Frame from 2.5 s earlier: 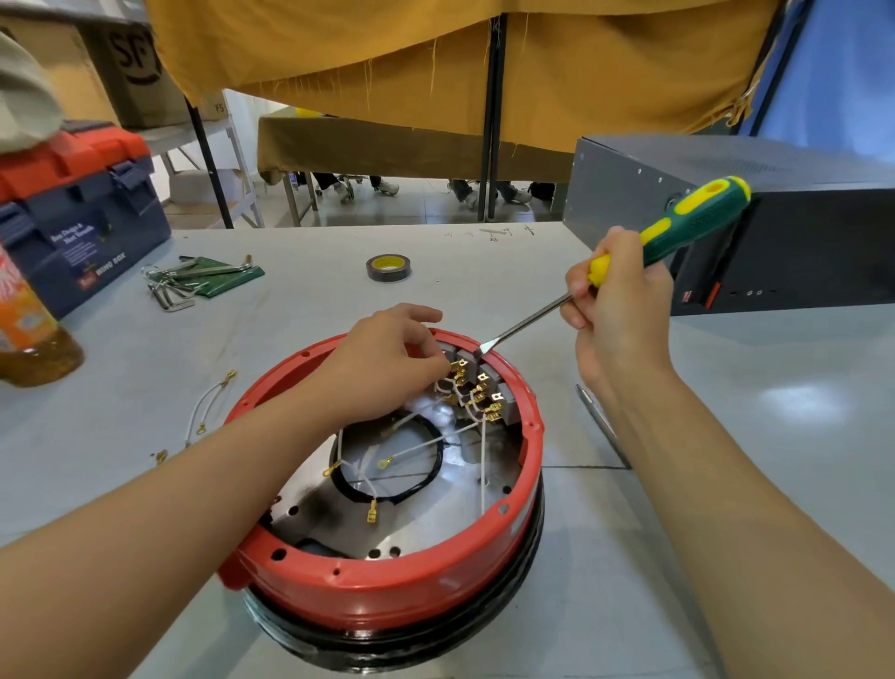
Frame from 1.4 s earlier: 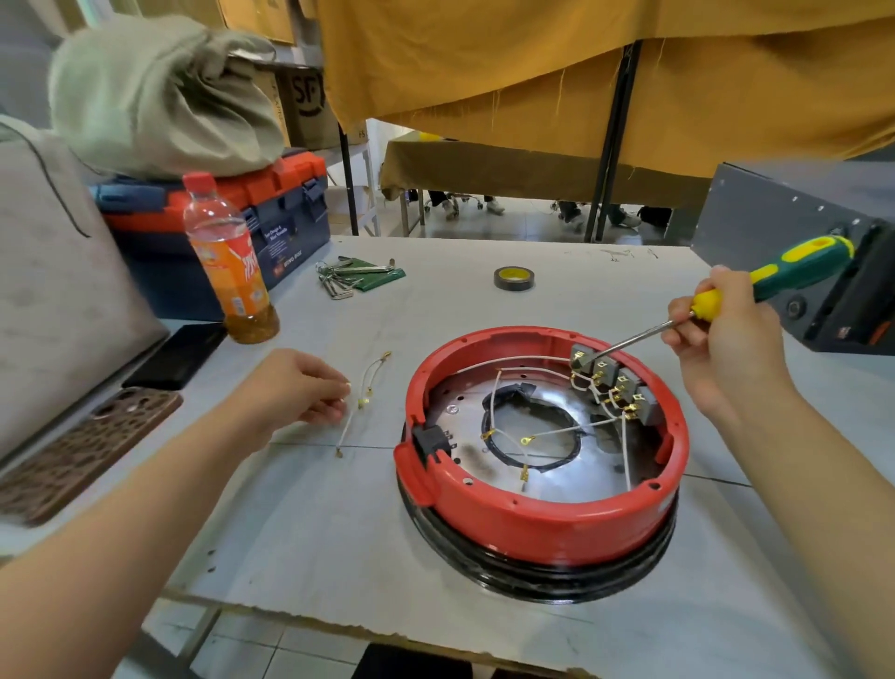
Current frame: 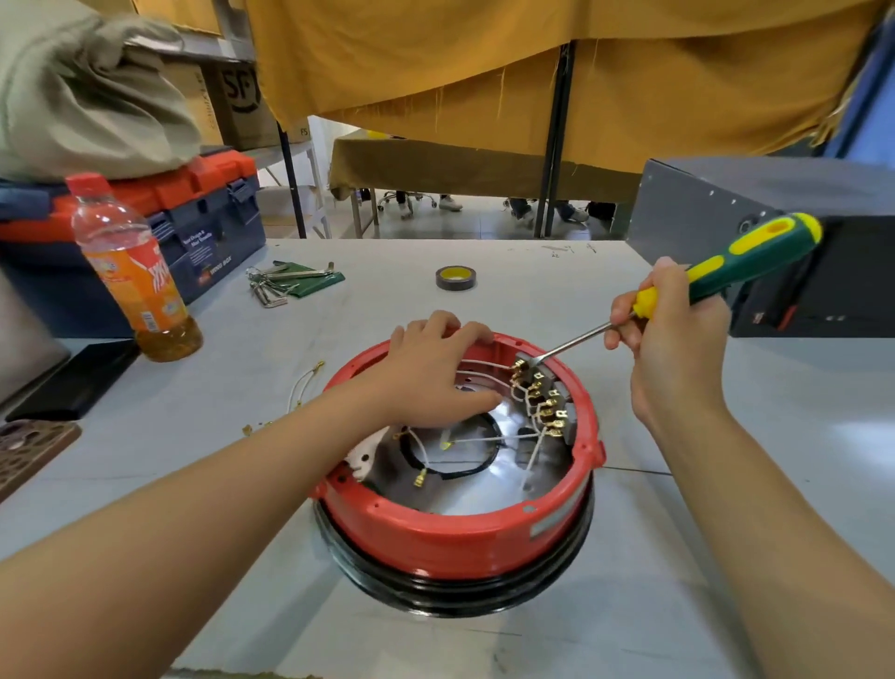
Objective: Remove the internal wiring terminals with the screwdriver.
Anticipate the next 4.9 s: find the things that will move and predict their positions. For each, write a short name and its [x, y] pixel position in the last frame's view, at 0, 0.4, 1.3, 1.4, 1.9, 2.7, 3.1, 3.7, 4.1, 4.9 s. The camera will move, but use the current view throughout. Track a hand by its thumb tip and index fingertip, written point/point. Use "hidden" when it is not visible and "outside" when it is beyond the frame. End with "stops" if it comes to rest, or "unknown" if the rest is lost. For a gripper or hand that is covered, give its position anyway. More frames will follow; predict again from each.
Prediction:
green and yellow screwdriver: [685, 287] [689, 260] [646, 242] [638, 244] [618, 229] [683, 250] [698, 272] [692, 298] [670, 312] [653, 319]
white wire with brass terminals: [484, 364] [484, 364] [504, 376] [504, 377] [504, 376] [508, 377] [509, 376] [513, 376] [440, 353] [231, 489]
left hand: [506, 390]/[494, 329] [516, 380]/[517, 326] [523, 377]/[525, 382] [521, 377]/[523, 381] [518, 374]/[522, 377] [521, 378]/[526, 382] [521, 375]/[527, 380] [512, 371]/[512, 379] [472, 315]/[463, 297] [278, 425]/[279, 419]
right hand: [652, 266]/[639, 292] [646, 243]/[647, 270] [595, 235]/[596, 273] [580, 238]/[584, 275] [566, 229]/[578, 261] [633, 237]/[637, 263] [657, 259]/[660, 281] [660, 278]/[654, 301] [645, 279]/[629, 309] [636, 289]/[610, 325]

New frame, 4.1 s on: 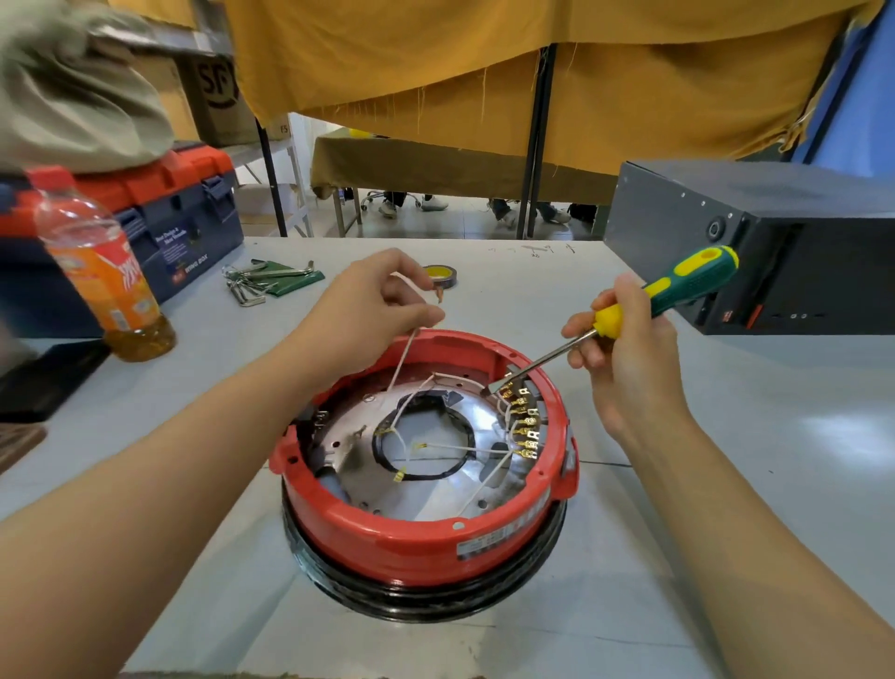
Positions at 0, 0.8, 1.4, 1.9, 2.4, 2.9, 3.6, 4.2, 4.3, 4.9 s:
green and yellow screwdriver: [636, 308] [620, 315] [617, 316] [629, 312] [643, 304] [659, 273] [658, 311] [630, 354] [634, 358] [639, 333]
white wire with brass terminals: [407, 349] [205, 487] [167, 503] hidden hidden hidden [204, 446] stops
left hand: [445, 312]/[436, 294] [250, 425]/[250, 419] [246, 439]/[238, 427] [332, 346]/[354, 328] [485, 399]/[498, 330] [460, 383]/[434, 326] [512, 416]/[492, 323] [509, 408]/[482, 320] stops
right hand: [612, 277]/[597, 305] [604, 286]/[580, 322] [605, 284]/[579, 319] [608, 273]/[589, 312] [618, 274]/[603, 310] [623, 246]/[606, 291] [607, 284]/[599, 318] [562, 334]/[560, 352] [560, 341]/[560, 360] [581, 317]/[574, 363]

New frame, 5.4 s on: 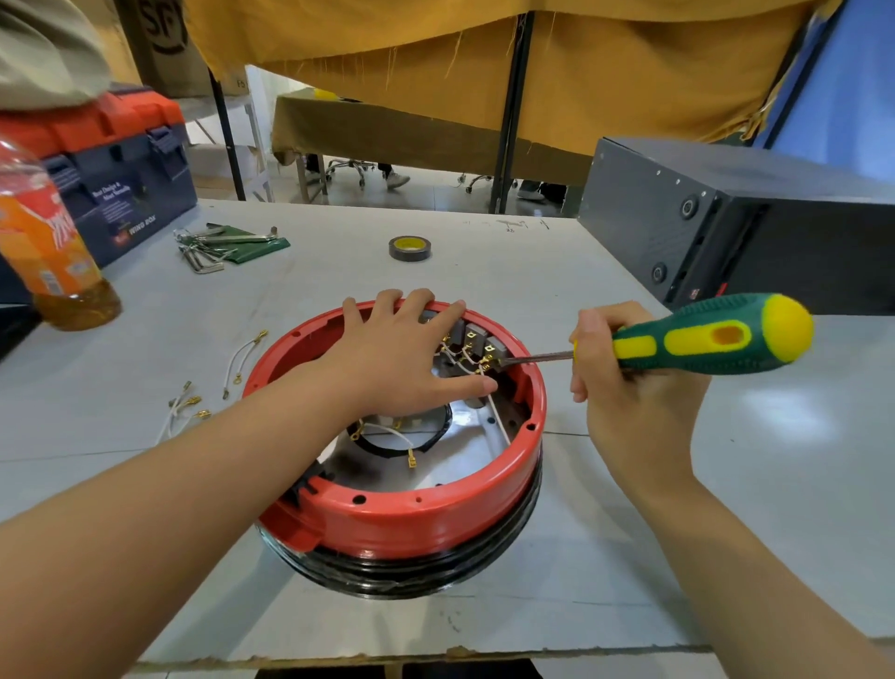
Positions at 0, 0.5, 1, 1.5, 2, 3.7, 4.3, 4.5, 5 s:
green and yellow screwdriver: [650, 346] [642, 374] [671, 340] [633, 388] [638, 367] [629, 385] [661, 322] stops
right hand: [590, 308]/[583, 343] [573, 333]/[562, 353] [612, 308]/[593, 349] [561, 347]/[551, 367] [563, 326]/[558, 358] [559, 344]/[554, 362] [606, 292]/[585, 337] [612, 281]/[582, 332] [603, 289]/[587, 339]

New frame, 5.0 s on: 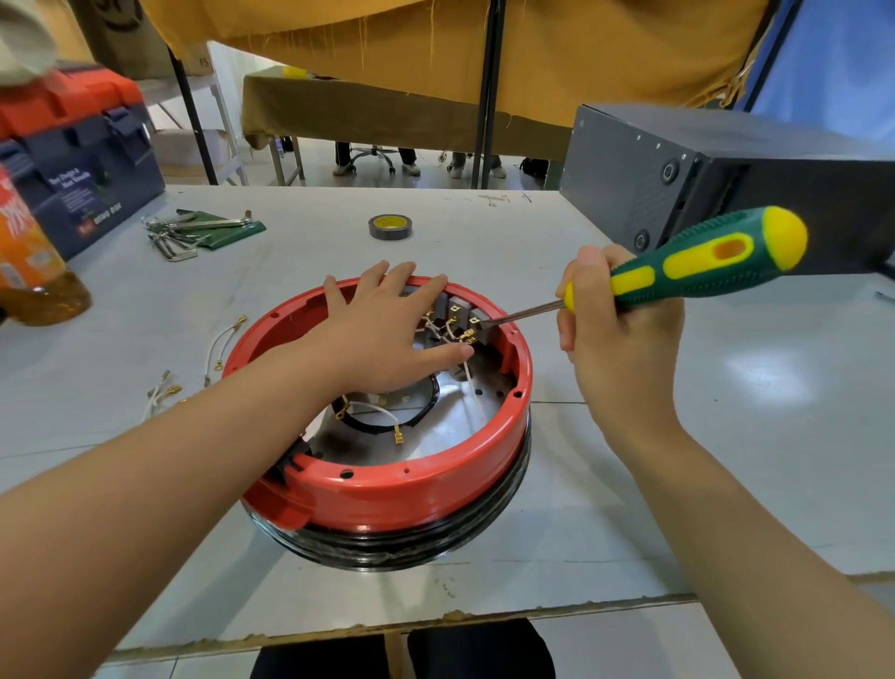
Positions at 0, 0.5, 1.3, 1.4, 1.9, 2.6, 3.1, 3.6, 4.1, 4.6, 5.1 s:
green and yellow screwdriver: [646, 277] [652, 261] [676, 260] [672, 255] [604, 236] [583, 283] [607, 252] [615, 243] [596, 263] [596, 270] [622, 249]
left hand: [472, 343]/[445, 271] [455, 338]/[467, 328] [455, 330]/[463, 328] [450, 327]/[457, 323] [444, 319]/[450, 320] [454, 322]/[448, 328] stops
right hand: [584, 251]/[570, 303] [595, 237]/[574, 297] [625, 228]/[596, 282] [620, 223]/[592, 277] [551, 213]/[542, 255] [523, 266]/[518, 291] [550, 233]/[544, 280] [562, 221]/[544, 265] [540, 240]/[533, 282] [541, 245]/[536, 285] [570, 227]/[552, 272]

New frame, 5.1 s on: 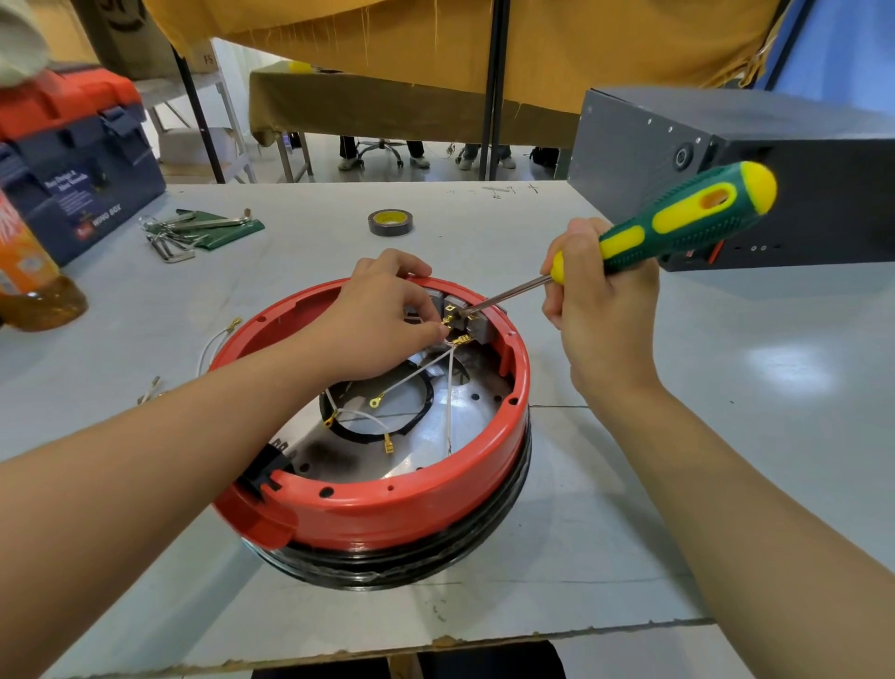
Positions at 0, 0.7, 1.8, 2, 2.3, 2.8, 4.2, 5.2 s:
green and yellow screwdriver: [626, 244] [614, 253] [639, 242] [640, 242] [628, 244] [588, 246] [583, 268] [614, 221]
left hand: [447, 321]/[443, 331] [447, 322]/[442, 331] [440, 319]/[435, 325] [441, 318]/[437, 323] [426, 324]/[436, 281] [427, 325]/[435, 313] [438, 312]/[441, 324] [442, 311]/[442, 322]
right hand: [570, 221]/[550, 270] [558, 228]/[541, 283] [585, 215]/[560, 272] [585, 218]/[560, 269] [570, 220]/[549, 271] [532, 227]/[522, 273] [517, 253]/[517, 287] [560, 201]/[539, 253]

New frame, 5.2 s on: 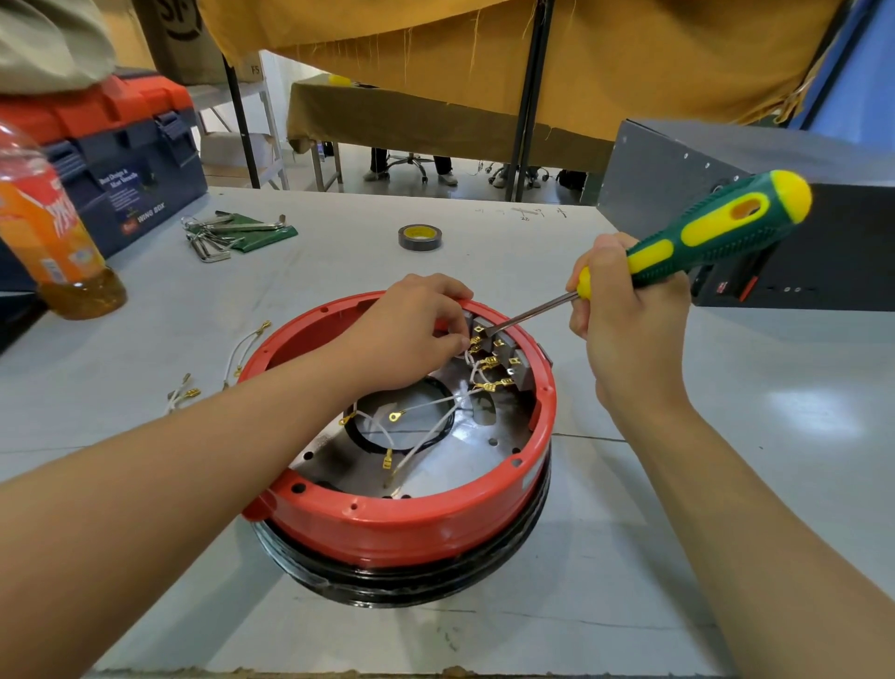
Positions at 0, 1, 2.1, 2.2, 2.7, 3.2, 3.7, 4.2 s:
green and yellow screwdriver: [654, 258] [664, 276] [652, 285] [664, 280] [662, 277] [625, 306] [573, 239] [635, 242]
right hand: [600, 234]/[575, 283] [607, 254]/[589, 298] [601, 257]/[579, 307] [606, 253]/[585, 301] [610, 250]/[585, 291] [565, 281]/[555, 315] [532, 229]/[535, 287] [578, 225]/[562, 287]

